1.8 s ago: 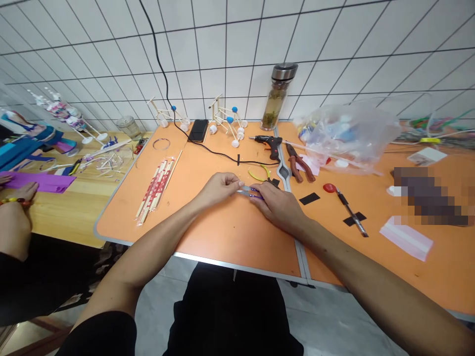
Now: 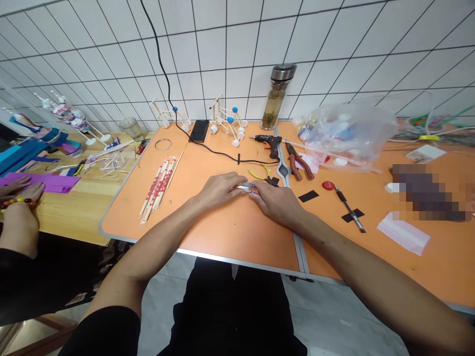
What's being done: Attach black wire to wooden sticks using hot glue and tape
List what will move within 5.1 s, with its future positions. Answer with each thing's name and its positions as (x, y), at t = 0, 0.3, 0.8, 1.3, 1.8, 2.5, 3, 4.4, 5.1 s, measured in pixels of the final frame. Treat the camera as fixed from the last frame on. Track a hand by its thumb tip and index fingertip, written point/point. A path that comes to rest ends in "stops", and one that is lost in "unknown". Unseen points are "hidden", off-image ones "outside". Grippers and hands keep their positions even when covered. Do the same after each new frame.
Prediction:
purple thread snips: (250, 189) (249, 187) (252, 188) (256, 190) (255, 191) (254, 191) (255, 192) (247, 200) (246, 200)
left hand: (242, 189)/(247, 183) (242, 190)/(242, 185) (241, 183)/(242, 185) (245, 181)/(235, 190) (247, 180)/(236, 190) (249, 179)/(234, 191) (252, 180)/(240, 190) (238, 182)/(238, 187) (223, 171)/(225, 175)
right hand: (250, 192)/(251, 188) (249, 192)/(250, 187) (252, 190)/(247, 187) (250, 192)/(250, 189) (250, 194)/(250, 187) (248, 194)/(248, 184) (249, 195)/(247, 186) (243, 201)/(244, 196) (245, 200)/(247, 200)

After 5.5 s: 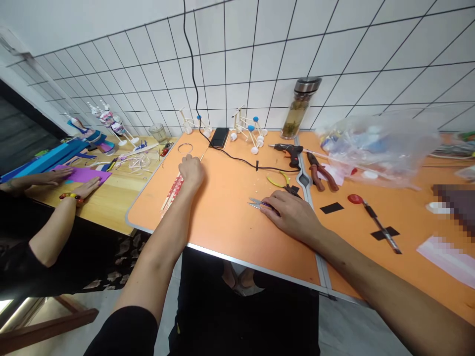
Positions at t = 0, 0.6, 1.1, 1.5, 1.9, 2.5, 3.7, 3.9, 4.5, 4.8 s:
bare wooden stick: (200, 161) (206, 164) (263, 178) (268, 183) (280, 167) (281, 164) (260, 180) (261, 180) (260, 182) (259, 184)
left hand: (195, 165)/(197, 164) (202, 163)/(205, 165) (260, 181)/(262, 185) (260, 186)/(265, 190) (248, 171)/(249, 175) (250, 169)/(249, 166) (251, 183)/(256, 185) (254, 183)/(259, 184) (255, 185)/(259, 186) (256, 186)/(260, 188)
right hand: (263, 205)/(264, 205) (263, 205)/(264, 206) (279, 185)/(282, 178) (279, 181)/(285, 181) (317, 164)/(320, 168) (315, 165)/(321, 164) (277, 184)/(280, 182) (277, 184)/(280, 182) (280, 187)/(279, 187) (281, 187)/(279, 192)

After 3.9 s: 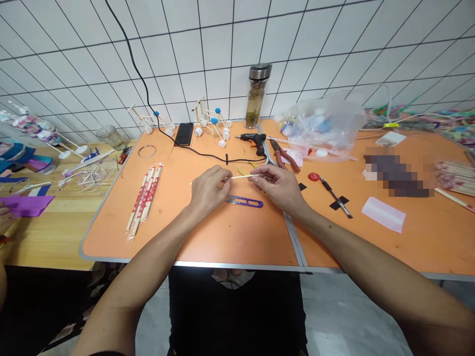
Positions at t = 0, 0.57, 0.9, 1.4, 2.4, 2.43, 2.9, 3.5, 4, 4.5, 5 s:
bare wooden stick: (230, 178) (229, 180) (229, 182) (231, 184) (228, 188) (228, 187) (234, 188) (237, 189) stops
left hand: (226, 180)/(230, 180) (227, 181)/(231, 181) (228, 182)/(233, 184) (235, 183)/(236, 188) (237, 187)/(235, 193) (236, 187)/(235, 192) (231, 190)/(235, 193) (230, 192)/(235, 192) (224, 188)/(228, 189) (227, 188)/(228, 189) (235, 190)/(237, 190)
right hand: (247, 178)/(250, 175) (250, 180)/(250, 180) (252, 179)/(251, 185) (247, 184)/(245, 185) (245, 182)/(255, 196) (246, 181)/(254, 195) (245, 187)/(240, 190) (245, 189)/(244, 195) (248, 183)/(248, 189) (251, 184)/(249, 187) (250, 187)/(250, 194)

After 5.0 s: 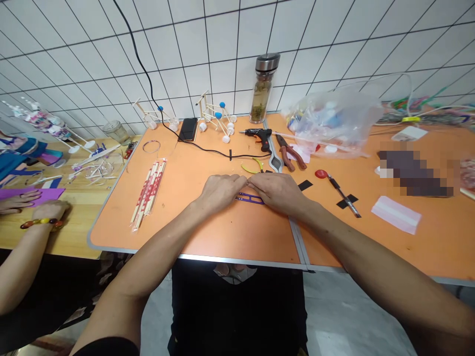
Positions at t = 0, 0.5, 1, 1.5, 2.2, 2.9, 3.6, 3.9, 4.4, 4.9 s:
bare wooden stick: (242, 182) (237, 183) (237, 180) (235, 183) (240, 182) (230, 181) stops
right hand: (253, 184)/(253, 191) (253, 181)/(253, 187) (256, 179)/(255, 184) (253, 181)/(252, 187) (251, 182)/(250, 190) (250, 179)/(250, 184) (247, 181)/(247, 185) (248, 180)/(249, 183) (248, 183)/(250, 188) (247, 182)/(244, 181)

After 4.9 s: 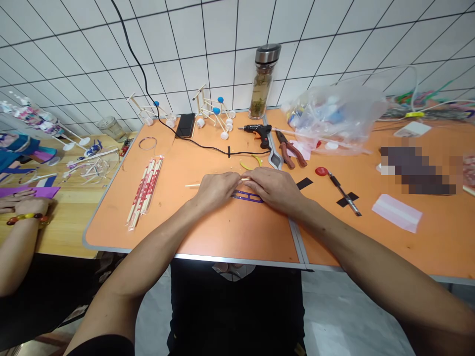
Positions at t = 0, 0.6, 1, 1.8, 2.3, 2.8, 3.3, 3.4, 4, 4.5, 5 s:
bare wooden stick: (229, 181) (235, 177) (231, 181) (240, 180) (238, 176) (226, 178) (231, 180) (234, 178) (234, 179) (236, 170) (231, 162)
left hand: (237, 180)/(235, 188) (231, 177)/(232, 180) (233, 183)/(235, 187) (233, 183)/(234, 186) (227, 176)/(228, 181) (228, 179)/(229, 183) (233, 183)/(233, 186) (230, 180)/(231, 184) (230, 183)/(232, 185) (222, 171)/(223, 174) (212, 165)/(218, 167)
right hand: (246, 180)/(242, 179) (253, 173)/(252, 179) (245, 180)/(247, 187) (249, 179)/(247, 185) (253, 174)/(253, 179) (251, 175)/(251, 181) (248, 180)/(245, 183) (251, 177)/(248, 180) (245, 180)/(244, 183) (255, 170)/(253, 174) (264, 163)/(262, 171)

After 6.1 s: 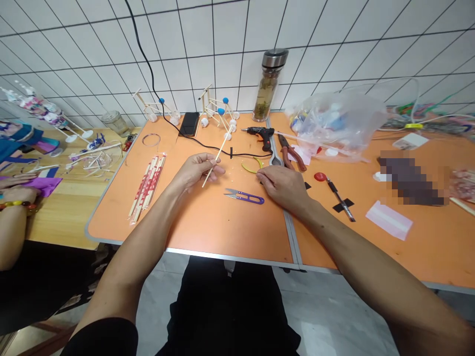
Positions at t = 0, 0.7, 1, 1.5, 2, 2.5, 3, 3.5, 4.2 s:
red-handled pliers: (289, 151) (289, 151) (289, 151) (289, 151) (287, 147) (298, 154) (238, 158) (231, 168) (241, 165)
left hand: (221, 161)/(218, 162) (220, 165)/(216, 165) (218, 166)/(215, 164) (218, 170)/(220, 165) (223, 166)/(222, 164) (221, 166)/(220, 164) (222, 150)/(222, 156) (227, 156)/(228, 161) (224, 151)/(220, 155)
right hand: (260, 173)/(257, 177) (241, 198)/(247, 196) (242, 198)/(246, 197) (238, 198)/(243, 197) (284, 155)/(293, 152) (301, 156)/(306, 158) (241, 158)/(235, 168) (235, 169)/(226, 178) (235, 171)/(230, 175)

